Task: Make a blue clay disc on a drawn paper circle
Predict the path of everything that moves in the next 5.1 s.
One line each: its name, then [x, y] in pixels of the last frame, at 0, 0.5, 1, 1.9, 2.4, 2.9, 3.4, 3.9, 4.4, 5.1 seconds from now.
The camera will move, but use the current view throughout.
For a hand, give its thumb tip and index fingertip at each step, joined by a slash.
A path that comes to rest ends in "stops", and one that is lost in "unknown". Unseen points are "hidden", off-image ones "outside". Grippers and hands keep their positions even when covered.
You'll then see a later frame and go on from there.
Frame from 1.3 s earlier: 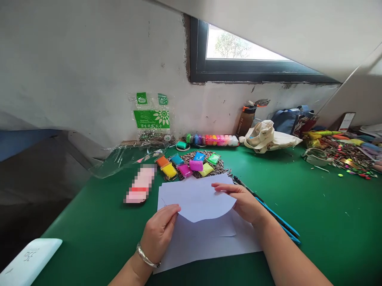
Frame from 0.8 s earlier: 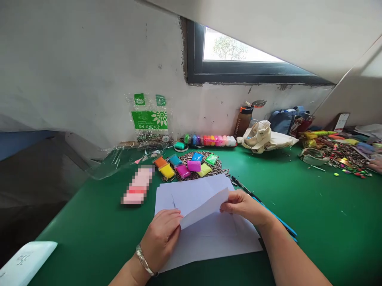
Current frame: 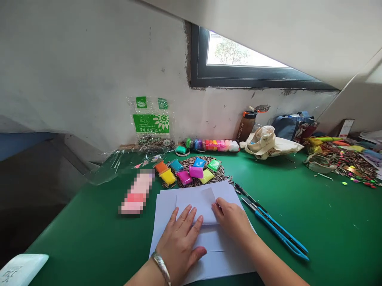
small white paper sheet: [196, 208] [196, 211] [195, 212] [195, 217] [194, 216] [195, 216] [196, 216] [199, 215] hidden hidden
blue utility knife: [277, 230] [277, 230] [277, 230] [277, 230] [277, 230] [277, 230] [277, 230] [275, 227] [269, 234] [263, 247]
left hand: [200, 244]/[203, 220] [200, 248]/[205, 224] [198, 251]/[203, 228] [200, 252]/[204, 234] [206, 252]/[205, 232] [201, 235]/[205, 228] [211, 245]/[211, 219] [218, 258]/[216, 224] unknown
right hand: [215, 205]/[218, 212] [217, 208]/[218, 213] [215, 209]/[218, 216] [213, 209]/[217, 217] [215, 208]/[217, 214] [216, 208]/[217, 214] [216, 208]/[218, 213] [248, 210]/[248, 204] [265, 226]/[264, 212] [264, 252]/[254, 237]

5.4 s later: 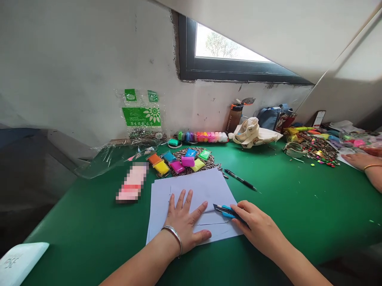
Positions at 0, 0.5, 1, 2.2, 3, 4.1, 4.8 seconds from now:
blue utility knife: [242, 217] [240, 220] [235, 219] [217, 222] [202, 224] [252, 202] [255, 205]
right hand: [237, 218]/[230, 209] [240, 222]/[232, 214] [232, 220]/[225, 213] [217, 225]/[212, 218] [200, 228]/[196, 223] [250, 202]/[248, 195] [206, 198]/[202, 184]

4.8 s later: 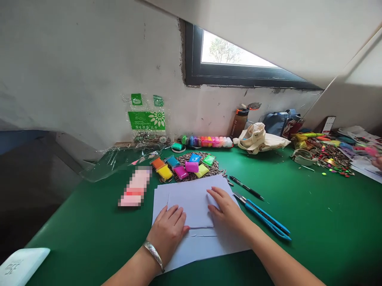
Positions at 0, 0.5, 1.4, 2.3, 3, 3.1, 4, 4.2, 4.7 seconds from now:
small white paper sheet: [190, 210] [191, 212] [195, 218] [199, 231] [198, 239] [197, 240] [196, 218] stops
left hand: [185, 224]/[187, 216] [185, 229]/[189, 221] [188, 249]/[192, 225] [194, 277]/[195, 240] [180, 254]/[195, 245] [178, 254]/[196, 244] [192, 248]/[198, 224] [192, 248]/[198, 224] [188, 239]/[193, 221]
right hand: [212, 207]/[207, 192] [194, 194]/[188, 194] [197, 186]/[191, 183] [200, 188]/[198, 188] [178, 197]/[176, 198] [180, 190]/[178, 192] [204, 182]/[201, 180] [218, 176]/[217, 170] [206, 189]/[200, 182]

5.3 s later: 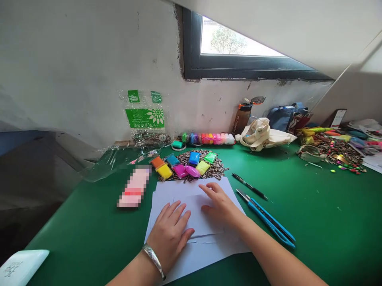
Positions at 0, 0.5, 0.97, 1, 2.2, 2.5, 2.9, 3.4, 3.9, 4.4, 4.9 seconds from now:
black pen: [250, 187] [248, 185] [251, 173] [251, 171] [217, 190] [215, 201] [218, 202] [217, 199] [213, 208] [209, 210] [208, 211]
left hand: [189, 228]/[192, 214] [192, 232]/[197, 216] [194, 234]/[196, 216] [194, 234]/[196, 216] [187, 228]/[188, 211] [189, 228]/[188, 211] [184, 227]/[183, 207] stops
right hand: [207, 208]/[198, 187] [235, 182]/[231, 175] [249, 178]/[249, 177] [245, 178]/[247, 178] [205, 186]/[203, 190] [198, 197]/[199, 201] [201, 199]/[201, 202] [200, 197]/[200, 201] [198, 206]/[194, 205] [194, 210]/[192, 211] [192, 212]/[191, 214]

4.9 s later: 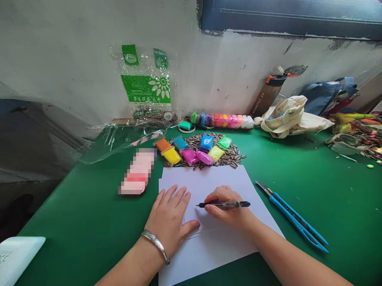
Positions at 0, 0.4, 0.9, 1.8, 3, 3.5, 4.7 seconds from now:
black pen: [224, 204] [224, 203] [221, 204] [222, 199] [234, 192] [243, 191] [230, 211]
right hand: [206, 205]/[204, 207] [205, 205]/[202, 206] [204, 205]/[202, 207] [207, 198]/[206, 202] [219, 189]/[222, 197] [230, 187]/[232, 196] [212, 210]/[209, 211]

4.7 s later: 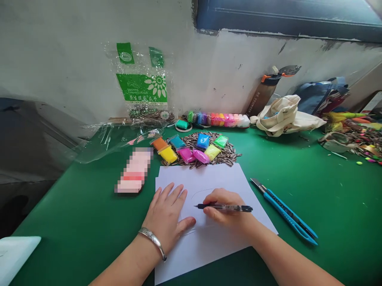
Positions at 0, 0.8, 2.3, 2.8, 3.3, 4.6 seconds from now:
black pen: [224, 207] [221, 207] [242, 182] [256, 177] [242, 216] [253, 207]
right hand: [207, 207]/[204, 208] [205, 206]/[204, 210] [232, 186]/[232, 191] [239, 172]/[233, 173] [221, 213]/[217, 212] [233, 205]/[231, 208]

